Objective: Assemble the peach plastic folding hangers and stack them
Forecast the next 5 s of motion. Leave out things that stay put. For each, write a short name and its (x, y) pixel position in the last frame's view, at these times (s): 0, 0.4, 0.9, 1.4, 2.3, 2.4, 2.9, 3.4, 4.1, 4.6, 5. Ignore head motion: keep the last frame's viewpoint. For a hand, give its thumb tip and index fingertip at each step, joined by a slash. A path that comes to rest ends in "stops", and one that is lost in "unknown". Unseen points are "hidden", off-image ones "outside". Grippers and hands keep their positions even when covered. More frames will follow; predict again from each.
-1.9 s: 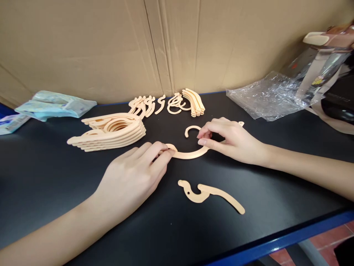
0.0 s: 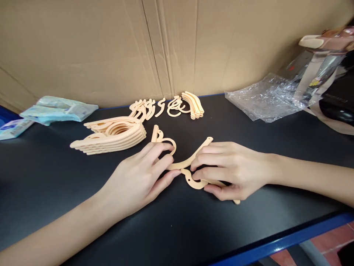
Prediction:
peach folding hanger: (174, 160) (170, 162) (168, 163) (162, 163) (154, 164) (153, 162) (153, 167) stops
peach hanger arm extension: (211, 182) (205, 171) (213, 157) (214, 153) (217, 152) (217, 153) (213, 149) (211, 149) (209, 151) (215, 170) (215, 171)
left hand: (175, 170)/(173, 165) (169, 160)/(162, 173) (168, 159)/(160, 174) (180, 176)/(183, 165) (183, 187)/(185, 187) (181, 184)/(185, 185) (179, 184)/(184, 186) (183, 189)/(184, 189) (182, 185)/(176, 191) (181, 185)/(173, 191) (182, 185)/(177, 187)
right hand: (204, 188)/(202, 184) (206, 168)/(201, 177) (211, 147)/(214, 161) (211, 150)/(207, 160) (216, 180)/(212, 166) (222, 181)/(214, 168) (201, 161)/(203, 162) (208, 159)/(206, 156) (202, 147)/(208, 151) (202, 180)/(209, 170) (201, 179)/(211, 174)

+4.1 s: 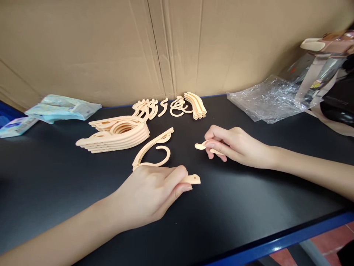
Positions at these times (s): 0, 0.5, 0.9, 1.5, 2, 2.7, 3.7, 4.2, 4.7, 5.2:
peach folding hanger: (155, 164) (155, 164) (156, 165) (160, 163) (156, 163) (157, 163) (157, 156) (159, 161) (161, 161) (162, 161)
peach hanger arm extension: (213, 150) (218, 168) (218, 170) (215, 177) (217, 167) (217, 172) (219, 217) (216, 168) (214, 169) (214, 175)
left hand: (186, 183)/(180, 189) (185, 182)/(177, 189) (187, 183)/(181, 185) (192, 185)/(184, 187) (187, 178)/(182, 180) (186, 178)/(182, 178) (187, 167)/(184, 166) (187, 176)/(185, 179) (189, 178)/(188, 179) (191, 181)/(190, 181)
right hand: (205, 146)/(211, 150) (206, 178)/(212, 169) (205, 177)/(214, 172) (203, 184)/(214, 177) (203, 173)/(218, 173) (203, 179)/(216, 175) (203, 225)/(216, 203) (206, 172)/(217, 175) (204, 174)/(218, 180) (204, 182)/(216, 181)

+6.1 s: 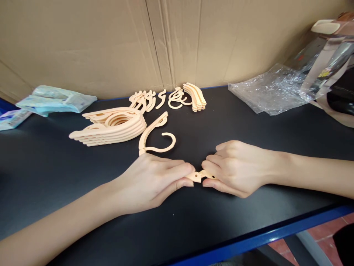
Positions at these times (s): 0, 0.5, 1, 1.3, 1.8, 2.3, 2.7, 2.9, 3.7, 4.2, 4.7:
peach folding hanger: (161, 151) (162, 151) (161, 151) (161, 147) (163, 149) (164, 150) (162, 151) (163, 148) (166, 157) (168, 156) (170, 153)
peach hanger arm extension: (213, 176) (214, 180) (213, 173) (212, 171) (212, 179) (216, 176) (215, 166) (213, 171) (203, 163) (195, 169) (196, 175)
left hand: (189, 179)/(185, 184) (189, 183)/(189, 187) (187, 180)/(186, 185) (187, 178)/(191, 180) (189, 180)/(193, 185) (189, 185)/(195, 178) (178, 178)/(194, 178) (183, 176)/(197, 164) (168, 147)/(176, 140) (165, 145)/(173, 142) (158, 143)/(174, 144)
right hand: (202, 181)/(218, 177) (202, 187)/(217, 178) (202, 179)/(216, 178) (202, 178)/(216, 180) (200, 188)/(215, 183) (200, 198)/(216, 171) (199, 186)/(203, 159) (199, 183)/(211, 165) (206, 211)/(213, 180) (213, 188)/(207, 188) (215, 187)/(206, 194)

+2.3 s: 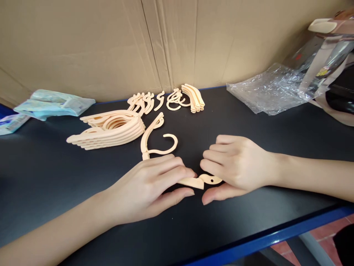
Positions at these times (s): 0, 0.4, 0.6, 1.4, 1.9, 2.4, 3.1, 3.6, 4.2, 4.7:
peach folding hanger: (163, 153) (161, 154) (161, 151) (165, 160) (167, 159) (169, 156) (180, 157) (182, 157) (187, 146) (189, 151)
peach hanger arm extension: (216, 179) (214, 168) (213, 173) (202, 166) (194, 172) (195, 178) (200, 155) (198, 154) (195, 135) (190, 135)
left hand: (188, 188)/(194, 181) (178, 182)/(194, 181) (182, 179)/(196, 167) (167, 150)/(174, 142) (164, 148)/(172, 144) (156, 146)/(173, 146) (161, 148)/(176, 136) (162, 153)/(179, 141) (178, 162)/(179, 140) (174, 160)/(180, 148)
right hand: (199, 202)/(215, 174) (198, 189)/(202, 161) (198, 186)/(210, 167) (206, 215)/(213, 182) (213, 191)/(206, 191) (215, 190)/(206, 197) (211, 149)/(200, 151) (206, 145)/(207, 148) (200, 146)/(198, 141) (195, 160)/(191, 142)

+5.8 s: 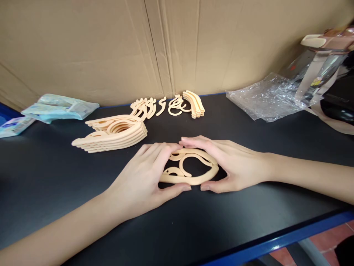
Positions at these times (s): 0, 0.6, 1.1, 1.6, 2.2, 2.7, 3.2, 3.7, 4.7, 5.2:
peach folding hanger: (188, 167) (175, 168) (123, 177) (108, 168) (110, 166) (110, 165) (109, 167) (110, 168) (108, 171) (108, 171)
peach hanger arm extension: (180, 155) (145, 162) (116, 167) (105, 159) (106, 157) (106, 156) (106, 158) (107, 159) (102, 161) (102, 161)
left hand: (187, 182)/(183, 152) (177, 179)/(184, 156) (127, 219)/(151, 171) (119, 194)/(142, 152) (117, 186)/(146, 153) (115, 186)/(145, 153) (116, 189)/(140, 150) (116, 185)/(133, 158) (187, 190)/(196, 168) (185, 188)/(196, 170)
right hand: (203, 186)/(181, 140) (199, 171)/(182, 145) (199, 168)/(183, 149) (198, 169)/(183, 151) (198, 169)/(183, 151) (199, 169)/(184, 151) (198, 169)/(183, 152) (198, 169)/(184, 152) (196, 159)/(185, 145) (170, 131)/(167, 119)

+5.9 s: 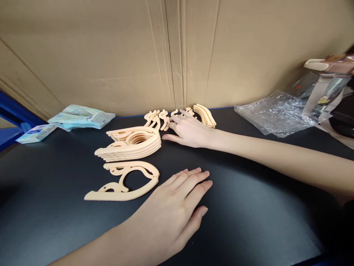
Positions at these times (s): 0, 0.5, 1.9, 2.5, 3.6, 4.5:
pair of peach hanger arm extensions: (163, 120) (171, 134) (202, 169) (204, 165) stops
peach hanger arm extension: (173, 117) (178, 129) (191, 145) (173, 126) (166, 124) (172, 120)
bunch of peach hanger arm extensions: (152, 119) (152, 119) (152, 119) (152, 119) (155, 122) (160, 121)
left hand: (203, 205)/(214, 185) (204, 206)/(214, 187) (214, 224)/(222, 195) (215, 224)/(222, 196) (214, 225)/(222, 195) (212, 221)/(221, 195)
right hand: (162, 137)/(169, 129) (173, 152)/(179, 144) (190, 154)/(185, 154) (178, 111)/(178, 115) (154, 119)/(147, 123) unknown

